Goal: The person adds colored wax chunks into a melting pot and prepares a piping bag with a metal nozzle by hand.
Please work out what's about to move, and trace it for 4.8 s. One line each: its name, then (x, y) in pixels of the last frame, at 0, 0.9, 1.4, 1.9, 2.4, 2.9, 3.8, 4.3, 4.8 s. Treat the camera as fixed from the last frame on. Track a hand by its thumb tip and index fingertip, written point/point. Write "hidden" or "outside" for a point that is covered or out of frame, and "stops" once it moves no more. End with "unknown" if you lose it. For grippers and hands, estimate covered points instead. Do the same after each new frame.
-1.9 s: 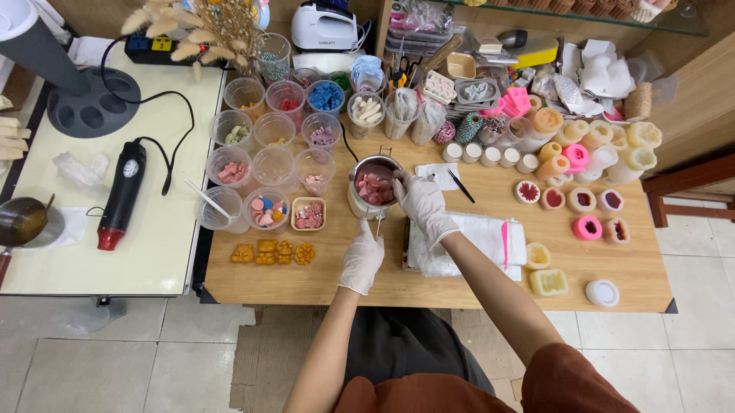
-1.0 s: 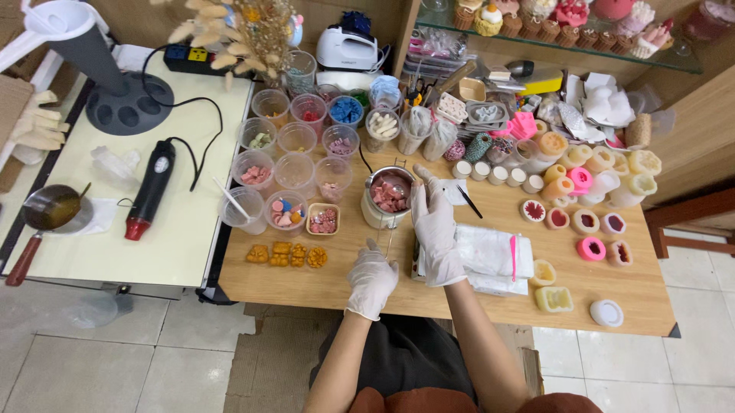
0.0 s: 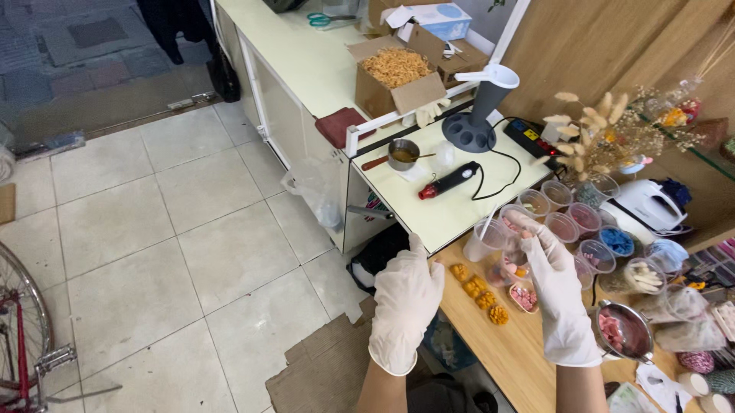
left hand: (439, 266)/(413, 246) (433, 207)/(435, 197) (213, 193)/(224, 182) (59, 201)/(76, 189) outside outside outside/(34, 92) (180, 170)/(207, 172) (385, 268)/(401, 276)
right hand: (525, 237)/(511, 220) (593, 247)/(558, 226) (427, 114)/(403, 110) (197, 117)/(173, 119) (114, 52)/(93, 46) (105, 46)/(90, 41) (164, 120)/(160, 111) (322, 317)/(337, 292) outside

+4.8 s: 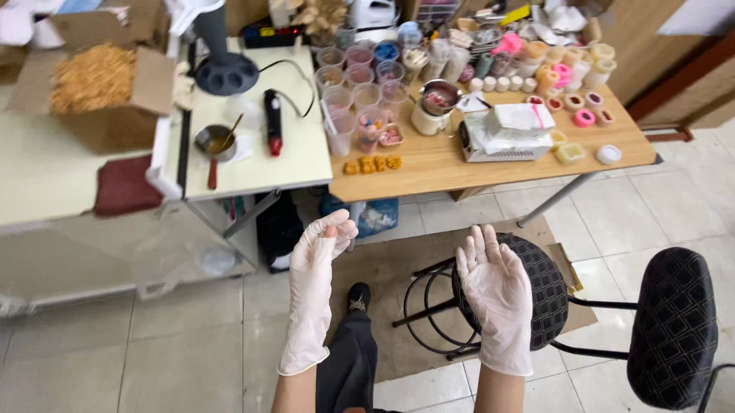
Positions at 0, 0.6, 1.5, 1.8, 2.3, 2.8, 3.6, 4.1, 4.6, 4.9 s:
left hand: (333, 228)/(343, 219) (366, 143)/(374, 148) (438, 165)/(420, 162) (431, 159)/(415, 154) (427, 151)/(411, 145) (428, 140)/(412, 133) (427, 140)/(410, 133) (429, 137)/(411, 130) (427, 139)/(409, 133) (426, 141)/(408, 135)
right hand: (504, 246)/(489, 229) (517, 140)/(509, 134) (445, 97)/(441, 91) (439, 94)/(433, 90) (438, 88)/(433, 89) (435, 100)/(428, 94) (445, 99)/(434, 88) (441, 91)/(432, 85) stops

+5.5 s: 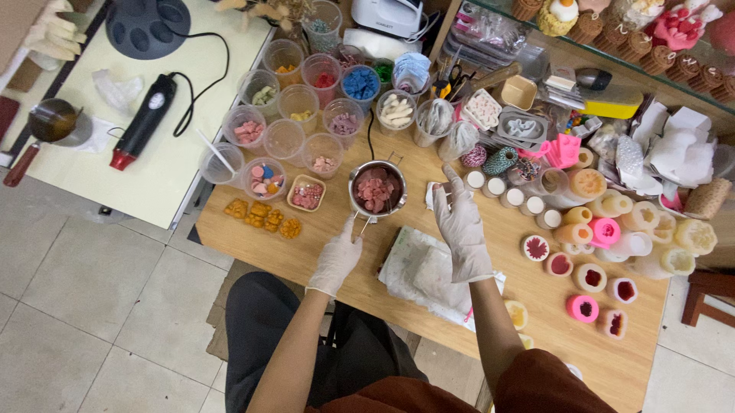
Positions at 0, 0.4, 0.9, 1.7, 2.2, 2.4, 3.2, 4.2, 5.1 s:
thin gold stirring spoon: hidden hidden hidden (63, 131) (71, 119) (33, 108) outside (22, 102) outside
left hand: (362, 236)/(352, 211) (366, 239)/(354, 213) (373, 237)/(344, 212) (174, 220)/(165, 219) (54, 169)/(24, 149) (41, 159)/(42, 149) (56, 160)/(70, 153) outside (53, 163)/(34, 150)
right hand: (436, 191)/(446, 169) (476, 193)/(470, 183) (434, 168)/(424, 153) (257, 209)/(252, 182) (112, 110)/(127, 112) (84, 104)/(82, 109) (44, 97)/(53, 102) (70, 100)/(73, 108) (60, 99)/(70, 106)

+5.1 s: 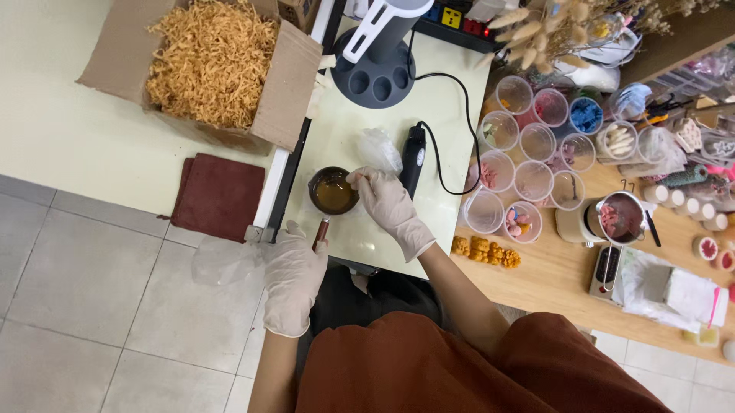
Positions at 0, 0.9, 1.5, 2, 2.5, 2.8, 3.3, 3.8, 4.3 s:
left hand: (325, 241)/(287, 224) (337, 234)/(318, 220) (326, 232)/(330, 233) (322, 233)/(331, 237) (323, 235)/(331, 245) (320, 240)/(328, 248) (321, 240)/(327, 253) stops
right hand: (359, 177)/(354, 180) (355, 179)/(351, 185) (360, 178)/(354, 183) (369, 176)/(362, 181) (368, 175)/(363, 187) (365, 184)/(358, 193) stops

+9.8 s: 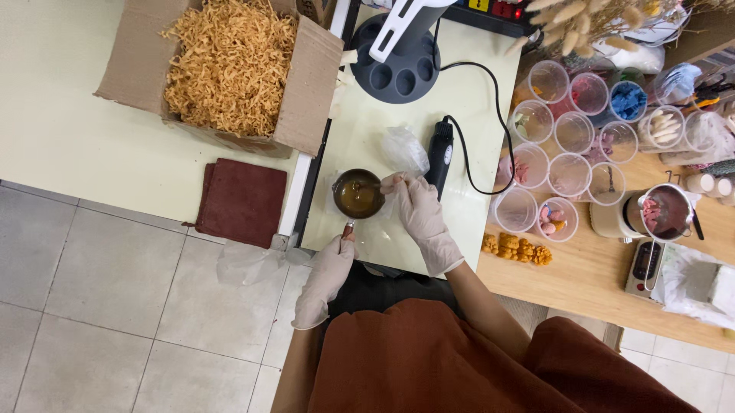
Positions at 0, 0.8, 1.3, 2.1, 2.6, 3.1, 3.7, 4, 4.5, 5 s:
crumpled clear plastic piping bag: (404, 150) (404, 150) (404, 150) (404, 150) (404, 150) (404, 150) (404, 150) (424, 138) (558, 208) (705, 345)
thin gold stirring spoon: (373, 186) (374, 195) (377, 199) (379, 187) (378, 189) (375, 188) (396, 202) stops
left hand: (349, 239)/(354, 248) (351, 242)/(357, 246) (354, 242)/(358, 253) (353, 238)/(360, 242) (354, 237)/(359, 247) (355, 238)/(360, 242) (360, 246)/(354, 250) (334, 309)/(307, 286) (401, 353)/(403, 321) (632, 323)/(624, 286)
right hand: (398, 179)/(389, 182) (395, 190)/(388, 195) (398, 188)/(394, 191) (401, 177)/(395, 177) (401, 181)/(392, 181) (398, 184)/(390, 184) (433, 165)/(444, 144) (433, 156)/(441, 146) (583, 222)/(570, 198) (684, 338)/(653, 305)

